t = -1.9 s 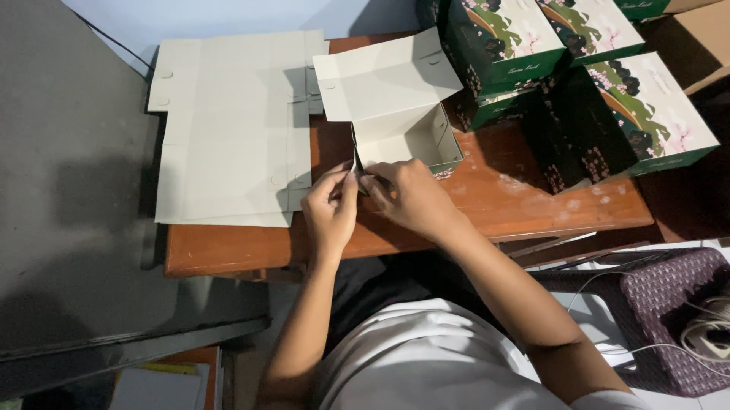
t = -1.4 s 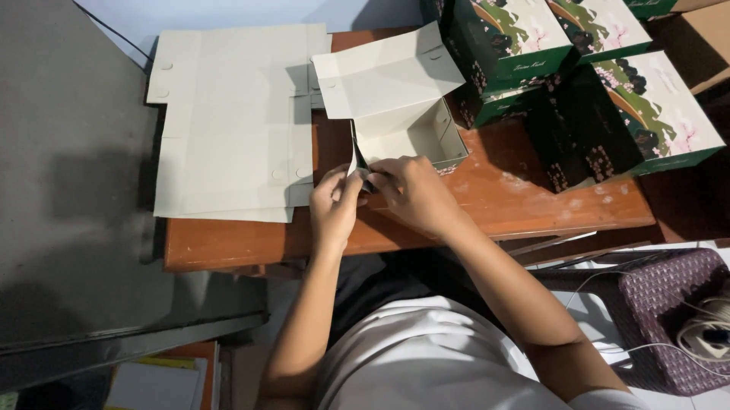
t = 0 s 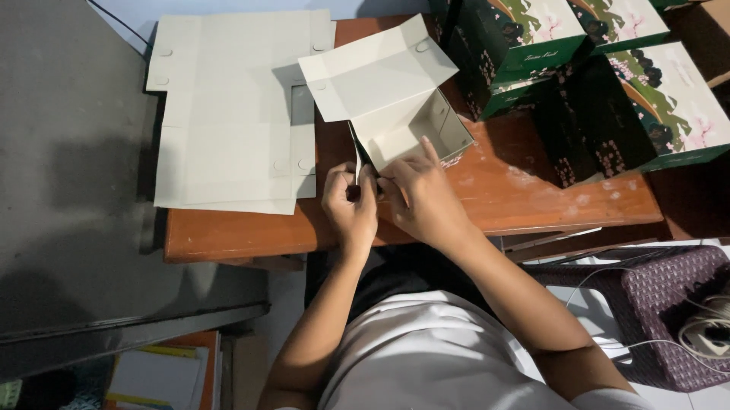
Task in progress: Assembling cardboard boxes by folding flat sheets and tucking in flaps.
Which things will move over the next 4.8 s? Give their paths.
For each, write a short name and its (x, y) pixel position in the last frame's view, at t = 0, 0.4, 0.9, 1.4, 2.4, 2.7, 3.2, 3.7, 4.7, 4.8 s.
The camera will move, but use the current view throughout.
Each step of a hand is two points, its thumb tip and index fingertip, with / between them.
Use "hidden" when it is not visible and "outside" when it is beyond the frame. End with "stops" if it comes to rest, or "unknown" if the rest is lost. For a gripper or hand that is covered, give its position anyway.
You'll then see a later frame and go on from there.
left hand: (364, 169)/(365, 188) (374, 175)/(371, 190) (362, 180)/(366, 188) (368, 183)/(370, 193) (371, 185)/(364, 180) (374, 188)/(365, 179) (367, 181)/(358, 167) (376, 180)/(363, 167) (355, 174)/(354, 160) (360, 180)/(358, 161)
right hand: (384, 183)/(386, 182) (383, 180)/(387, 177) (379, 192)/(383, 188) (379, 196)/(386, 192) (386, 195)/(391, 188) (387, 188)/(386, 184) (394, 173)/(387, 169) (373, 182)/(374, 186) stops

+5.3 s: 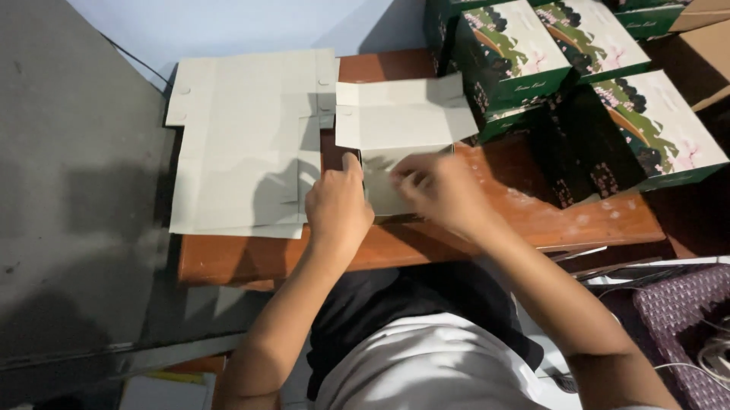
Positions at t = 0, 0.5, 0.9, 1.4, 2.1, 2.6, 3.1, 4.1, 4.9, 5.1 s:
green printed cardboard box: (405, 165) (397, 170) (391, 151) (384, 159) (385, 161) (374, 158) (372, 145) (376, 141) stops
left hand: (357, 203)/(355, 183) (370, 176)/(324, 160) (334, 121)/(296, 86) (333, 134)/(329, 144) (392, 166)/(363, 165) (450, 133)/(430, 139) (439, 131)/(434, 129) (425, 134)/(420, 140) stops
right hand: (401, 185)/(393, 177) (435, 129)/(436, 130) (435, 116)/(435, 98) (427, 125)/(424, 113) (445, 118)/(441, 119) (435, 135)/(429, 125) (458, 109)/(453, 104) (430, 131)/(433, 129) (433, 130)/(437, 127) (435, 126)/(438, 123)

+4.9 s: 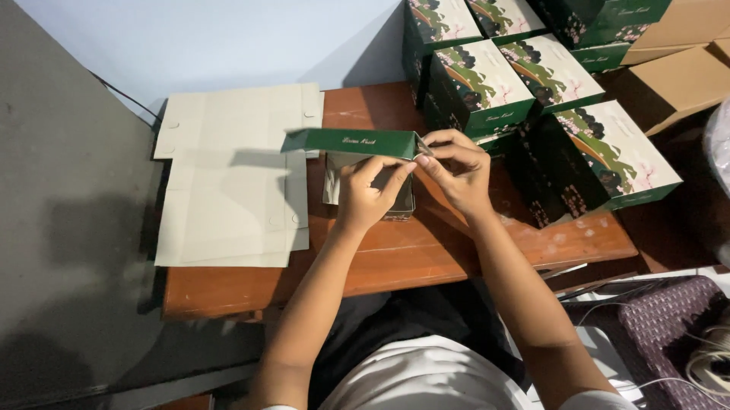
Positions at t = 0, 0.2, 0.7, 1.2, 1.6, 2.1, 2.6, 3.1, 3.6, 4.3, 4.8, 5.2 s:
green printed cardboard box: (365, 169) (366, 169) (365, 172) (365, 166) (363, 164) (362, 162) (361, 165) (360, 162) (370, 161) (394, 171) (401, 170) (405, 178)
left hand: (411, 163)/(408, 166) (410, 160)/(407, 164) (410, 163)/(404, 167) (409, 160)/(408, 154) (409, 160)/(414, 147) (406, 155)/(405, 149) (413, 156)/(410, 149) (412, 151)/(406, 150) (355, 137)/(331, 143) (340, 152)/(337, 161) (342, 165)/(321, 163) (355, 175)/(353, 173)
right hand: (416, 157)/(419, 155) (418, 154)/(420, 151) (417, 161)/(421, 160) (416, 156)/(419, 151) (417, 151)/(421, 147) (413, 151)/(418, 146) (415, 150)/(412, 143) (403, 160)/(407, 160) (413, 150)/(431, 143) (427, 149)/(464, 135) (347, 169)/(353, 170) (364, 184)/(364, 187)

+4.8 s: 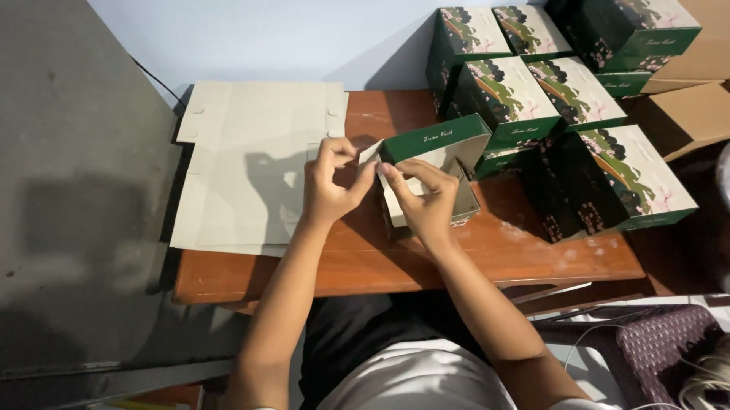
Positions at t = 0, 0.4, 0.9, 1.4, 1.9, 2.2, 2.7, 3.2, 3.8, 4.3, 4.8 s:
green printed cardboard box: (431, 173) (434, 181) (438, 184) (436, 179) (437, 182) (435, 173) (438, 178) (437, 168) (434, 171) (417, 175) (408, 170)
left hand: (374, 163)/(354, 158) (388, 173)/(385, 171) (394, 176)/(389, 178) (395, 177)/(389, 182) (393, 175)/(389, 181) (392, 176)/(389, 183) (392, 175)/(391, 178) (390, 165)/(387, 163) (382, 166)/(375, 156) (368, 152)/(358, 141) (357, 150)/(357, 155)
right hand: (379, 167)/(385, 169) (393, 183)/(393, 186) (398, 188)/(404, 190) (403, 183)/(406, 190) (399, 186)/(405, 191) (398, 184)/(404, 185) (399, 182)/(405, 184) (400, 173)/(399, 167) (389, 164)/(392, 161) (370, 155)/(370, 151) (368, 146)/(371, 147)

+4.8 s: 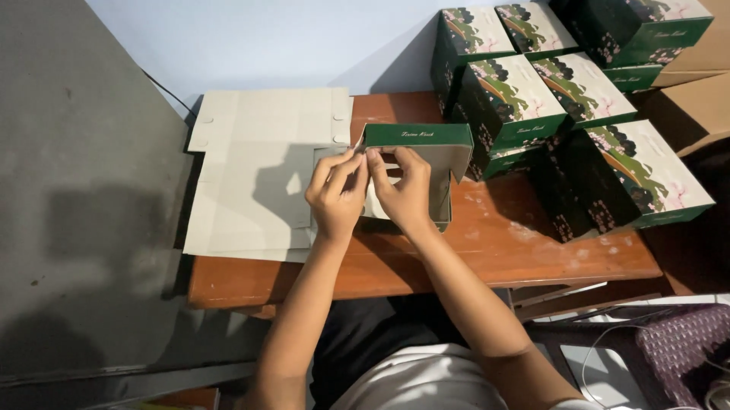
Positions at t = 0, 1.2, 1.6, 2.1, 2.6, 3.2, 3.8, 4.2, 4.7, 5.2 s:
green printed cardboard box: (413, 174) (408, 178) (409, 178) (412, 178) (411, 180) (417, 187) (413, 204) (409, 211) stops
left hand: (361, 156)/(361, 161) (354, 155)/(352, 151) (358, 158)/(357, 163) (363, 159)/(360, 164) (357, 159)/(360, 160) (357, 151)/(365, 152) (365, 179)/(382, 154) (364, 213)/(382, 181) (370, 247)/(375, 202) (372, 256)/(373, 195)
right hand: (372, 151)/(375, 153) (369, 159)/(368, 153) (372, 159)/(373, 156) (381, 164)/(379, 158) (440, 184)/(493, 166) (477, 161)/(466, 120) (458, 193)/(447, 159) (442, 243)/(437, 194) (443, 256)/(436, 199) (437, 254)/(428, 204)

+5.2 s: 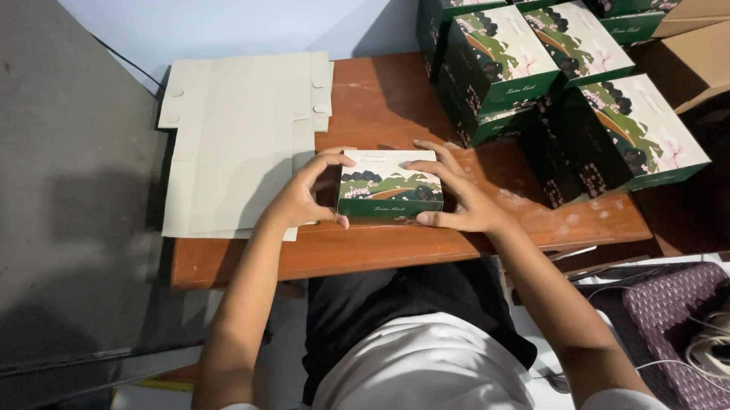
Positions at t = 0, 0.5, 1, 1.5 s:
green printed cardboard box: (390, 186) (389, 186) (389, 181) outside
left hand: (351, 228)/(350, 165) (354, 207)/(362, 172) (351, 219)/(339, 153) (339, 207)/(332, 177)
right hand: (418, 223)/(408, 171) (426, 213)/(410, 174) (420, 229)/(417, 177) outside

